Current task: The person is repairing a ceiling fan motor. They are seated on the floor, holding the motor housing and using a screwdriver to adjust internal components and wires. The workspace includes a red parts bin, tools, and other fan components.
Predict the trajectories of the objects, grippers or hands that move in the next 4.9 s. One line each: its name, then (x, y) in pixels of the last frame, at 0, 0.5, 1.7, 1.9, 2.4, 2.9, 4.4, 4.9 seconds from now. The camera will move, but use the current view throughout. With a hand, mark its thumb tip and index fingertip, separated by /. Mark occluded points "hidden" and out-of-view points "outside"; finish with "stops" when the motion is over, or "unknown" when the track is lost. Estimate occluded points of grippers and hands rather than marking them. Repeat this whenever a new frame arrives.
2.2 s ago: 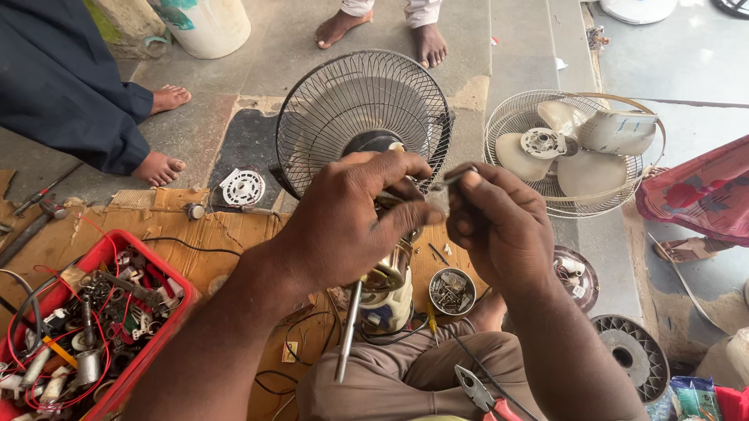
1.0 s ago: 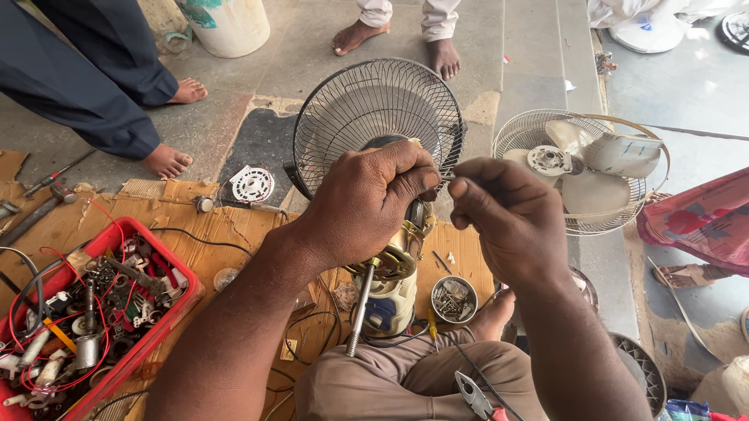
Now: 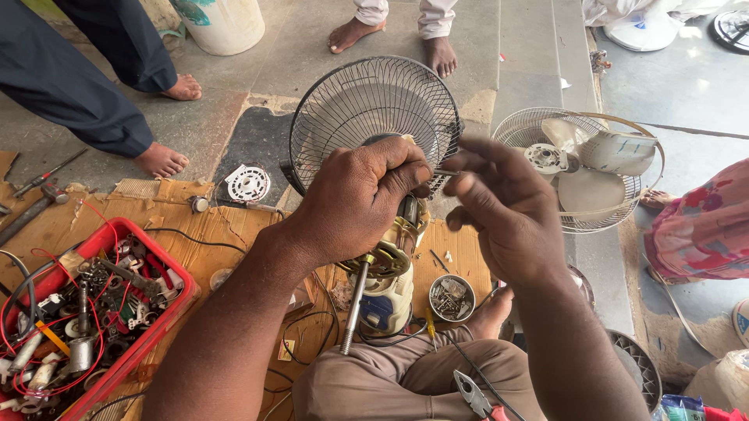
brass fan motor on cream stand: (389, 234) (381, 238) (376, 234) (376, 233) (377, 227) (380, 224) (402, 201) (405, 202)
long metal screw: (446, 173) (443, 169) (446, 165) (441, 159) (445, 151) (442, 149) (430, 178) (428, 177)
left hand: (428, 172)/(422, 175) (425, 167)/(419, 171) (432, 154)/(431, 163) (432, 149)/(430, 156) (428, 143)/(430, 153) (429, 136)/(429, 147) (397, 119)/(395, 127) (401, 113)/(394, 121)
right hand: (476, 190)/(471, 162) (480, 170)/(464, 154) (454, 171)/(462, 156) (463, 172)/(464, 158) (469, 158)/(464, 155) (460, 144)/(447, 156) (447, 200)/(448, 190) (438, 201)/(440, 191)

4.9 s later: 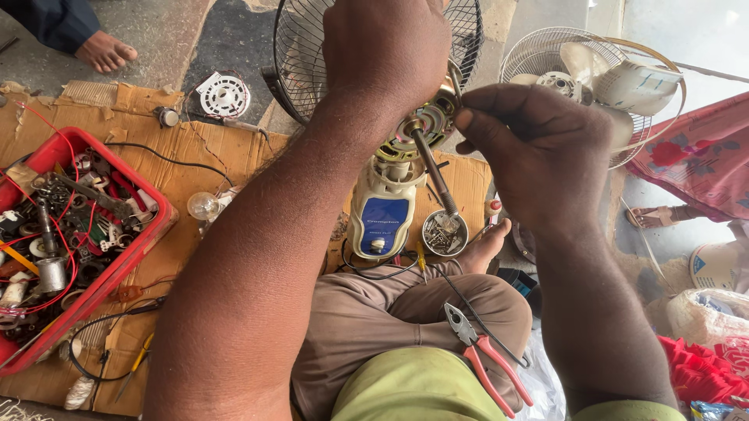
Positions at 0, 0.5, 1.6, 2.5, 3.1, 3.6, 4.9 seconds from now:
brass fan motor on cream stand: (415, 119) (413, 120) (396, 163) (343, 164) (355, 133) (377, 222) (353, 200)
long metal screw: (455, 84) (458, 85) (473, 133) (390, 166) (435, 127) (437, 211) (367, 196)
left hand: outside/(413, 11) outside/(421, 8) (442, 58)/(437, 79) (343, 56)/(327, 74) (366, 70)/(365, 66) (405, 186)/(387, 167) (377, 161)/(358, 147)
right hand: (464, 116)/(467, 104) (466, 106)/(472, 90) (511, 122)/(505, 103) (415, 159)/(395, 143) (467, 117)/(457, 106) (466, 191)/(451, 186) (381, 213)/(390, 204)

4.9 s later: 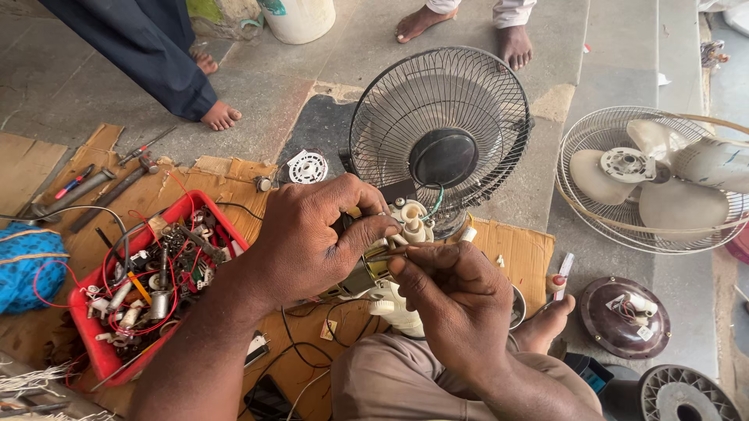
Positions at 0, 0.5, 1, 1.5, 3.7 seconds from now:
long metal screw: (391, 253) (395, 247) (397, 254) (405, 249) (436, 222)
left hand: (393, 225)/(379, 214) (404, 223)/(385, 213) (409, 220)/(390, 212) (417, 207)/(394, 201) unknown
right hand: (401, 267)/(410, 260) (410, 259)/(410, 240) (414, 262)/(418, 254) (419, 254)/(428, 248) (466, 234)/(457, 217)

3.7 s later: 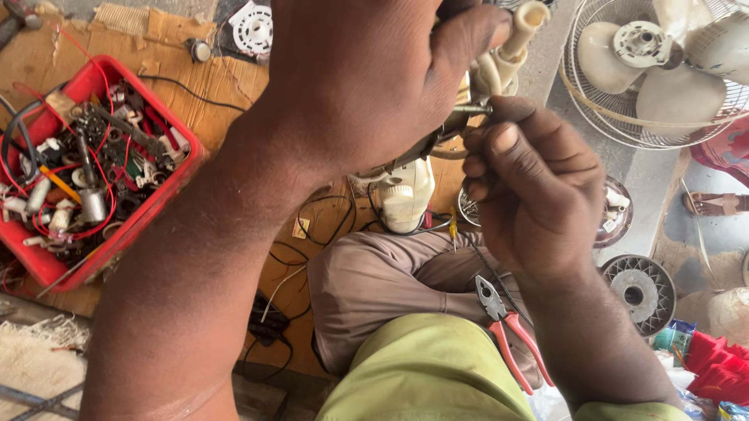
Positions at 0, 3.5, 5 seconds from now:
long metal screw: (472, 109) (463, 138) (469, 145)
right hand: (517, 127)/(504, 100) (483, 154)/(472, 111) (485, 166)/(490, 140)

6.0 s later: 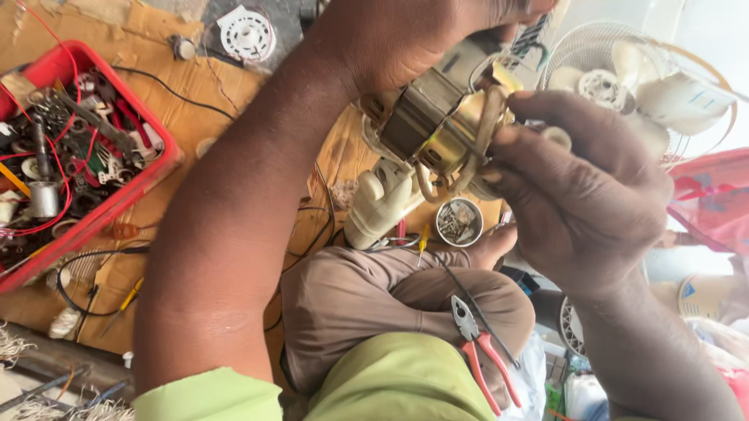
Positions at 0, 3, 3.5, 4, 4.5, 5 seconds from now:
brass fan motor on cream stand: (433, 117) hidden hidden (442, 88) (446, 84) (449, 79)
long metal screw: hidden (463, 123) (491, 92) (506, 89) (497, 89) (501, 83)
right hand: (491, 152)/(503, 128) (454, 167)/(502, 136) (491, 121)/(524, 95) (523, 95)/(543, 91) (514, 100)/(533, 79) (517, 97)/(533, 71)

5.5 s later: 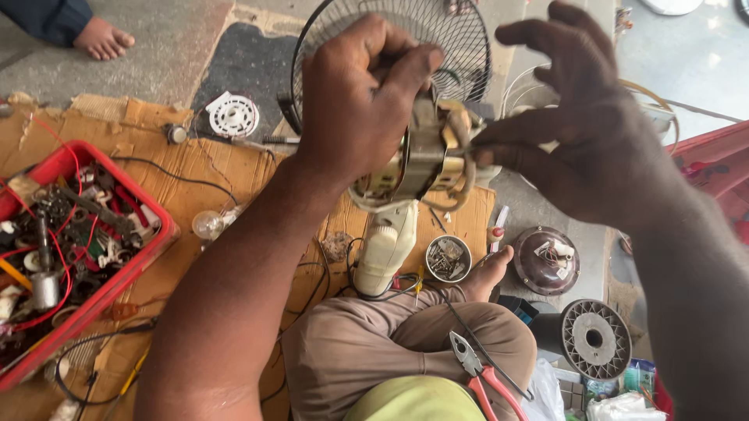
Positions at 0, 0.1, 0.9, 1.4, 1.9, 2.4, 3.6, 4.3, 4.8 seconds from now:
brass fan motor on cream stand: (419, 150) (414, 154) (423, 155) (428, 146) (433, 147) (436, 149) (430, 148) (417, 140) (418, 141)
long metal screw: (460, 151) (452, 157) (463, 165) (465, 152) (474, 158) (473, 157) (472, 157) (447, 145) hidden
left hand: (431, 50)/(416, 65) (429, 44)/(414, 63) (442, 44)/(428, 62) (447, 40)/(431, 60) (455, 45)/(436, 63) (454, 44)/(438, 60) (447, 42)/(430, 61) (428, 24)/(411, 50) (425, 32)/(410, 55)
right hand: (470, 161)/(471, 134) (456, 157)/(457, 138) (486, 181)/(482, 168) (486, 173)/(480, 153) (494, 167)/(490, 164) (485, 165)/(493, 165) (499, 175)/(498, 158) (499, 192)/(496, 175) (434, 256)/(434, 193)

